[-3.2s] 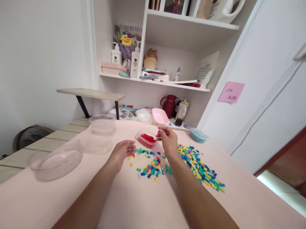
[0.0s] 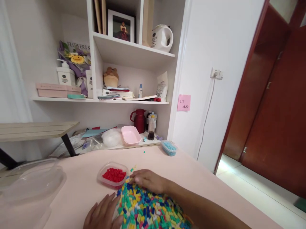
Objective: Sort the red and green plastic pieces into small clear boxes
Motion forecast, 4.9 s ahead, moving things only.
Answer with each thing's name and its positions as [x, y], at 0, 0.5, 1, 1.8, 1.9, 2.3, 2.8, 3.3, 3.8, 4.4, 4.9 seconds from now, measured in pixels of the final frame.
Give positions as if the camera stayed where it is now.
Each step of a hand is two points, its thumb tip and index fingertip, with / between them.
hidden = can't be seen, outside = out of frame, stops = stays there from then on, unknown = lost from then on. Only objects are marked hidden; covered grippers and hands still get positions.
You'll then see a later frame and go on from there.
small clear box of red pieces: [114, 175] [114, 175] [114, 175] [114, 175] [114, 175] [114, 175] [114, 175] [114, 175] [114, 175] [99, 195] [98, 196]
small clear lid: outside outside outside outside outside outside outside outside [84, 191] [93, 190] [87, 194]
pile of mixed-color plastic pieces: [148, 207] [147, 204] [146, 201] [144, 208] stops
right hand: [137, 179]/[131, 184] [137, 159]/[136, 156] [132, 162]/[131, 167] [110, 180]/[111, 187] [109, 184]/[110, 190] [86, 173]/[88, 174] unknown

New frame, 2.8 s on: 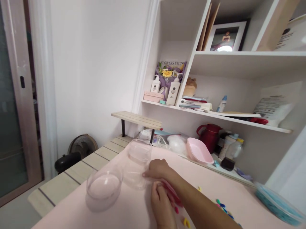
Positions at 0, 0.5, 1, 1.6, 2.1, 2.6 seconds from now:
small clear box of red pieces: [171, 193] [171, 193] [171, 193] [172, 186] stops
small clear lid: [139, 172] [140, 166] [181, 177] [182, 180] [180, 180] [178, 181]
left hand: [162, 184]/[166, 189] [163, 185]/[166, 188] [159, 178]/[155, 172] [164, 180]/[160, 172] [168, 183]/[162, 176] [166, 178]/[164, 178]

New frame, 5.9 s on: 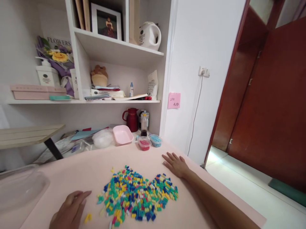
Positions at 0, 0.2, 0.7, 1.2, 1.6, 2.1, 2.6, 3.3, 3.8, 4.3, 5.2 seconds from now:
pile of mixed-color plastic pieces: [135, 195] [135, 195] [135, 195] [133, 198] [117, 204] [120, 203] [110, 195] [114, 203] [113, 204] [106, 215] [101, 226]

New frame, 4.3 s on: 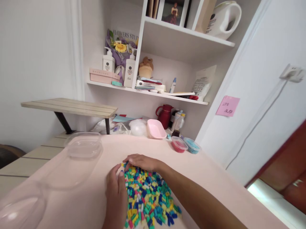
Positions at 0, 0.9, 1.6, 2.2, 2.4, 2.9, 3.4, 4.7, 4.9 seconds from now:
small clear box: [84, 147] [84, 147] [84, 147] [84, 147] [84, 147] [84, 147] [87, 149] [179, 161] [177, 169]
pile of mixed-color plastic pieces: [146, 196] [145, 206] [138, 204] [142, 202] stops
left hand: [121, 173]/[120, 166] [123, 172]/[127, 170] [122, 175]/[129, 176] [121, 177]/[128, 176] [117, 175]/[123, 170] [112, 160]/[117, 154] [81, 147]/[83, 153] [162, 175]/[170, 165] [138, 168]/[141, 164]
right hand: [130, 161]/[123, 174] [151, 174]/[144, 161] outside/[143, 200] [171, 178]/[165, 163] [167, 181]/[161, 167] [177, 168]/[166, 160] [174, 168]/[161, 171] [188, 170]/[184, 163] [190, 176]/[185, 167]

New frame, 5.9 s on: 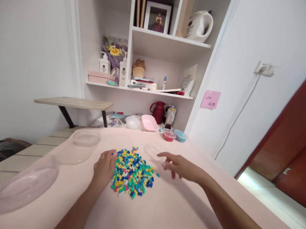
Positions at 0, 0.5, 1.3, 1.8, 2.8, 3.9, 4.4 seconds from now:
left hand: [113, 154]/[116, 152] [114, 154]/[116, 155] [115, 154]/[117, 158] stops
right hand: [165, 164]/[160, 158] [139, 174]/[136, 163] [144, 200]/[139, 189] [145, 198]/[138, 187] [146, 188]/[141, 185] [142, 179]/[140, 176] [139, 180]/[140, 179]

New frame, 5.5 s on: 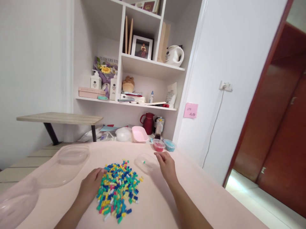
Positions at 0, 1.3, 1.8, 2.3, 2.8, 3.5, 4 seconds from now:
green plastic piece: hidden hidden [130, 192] [143, 174] stops
green plastic piece: hidden hidden hidden hidden hidden [120, 222] [143, 162]
right hand: [156, 155]/[154, 154] [135, 200]/[131, 199] [133, 191]/[132, 192] [150, 162]/[147, 161] [123, 224]/[120, 216] [122, 222]/[119, 221] [145, 164]/[143, 162]

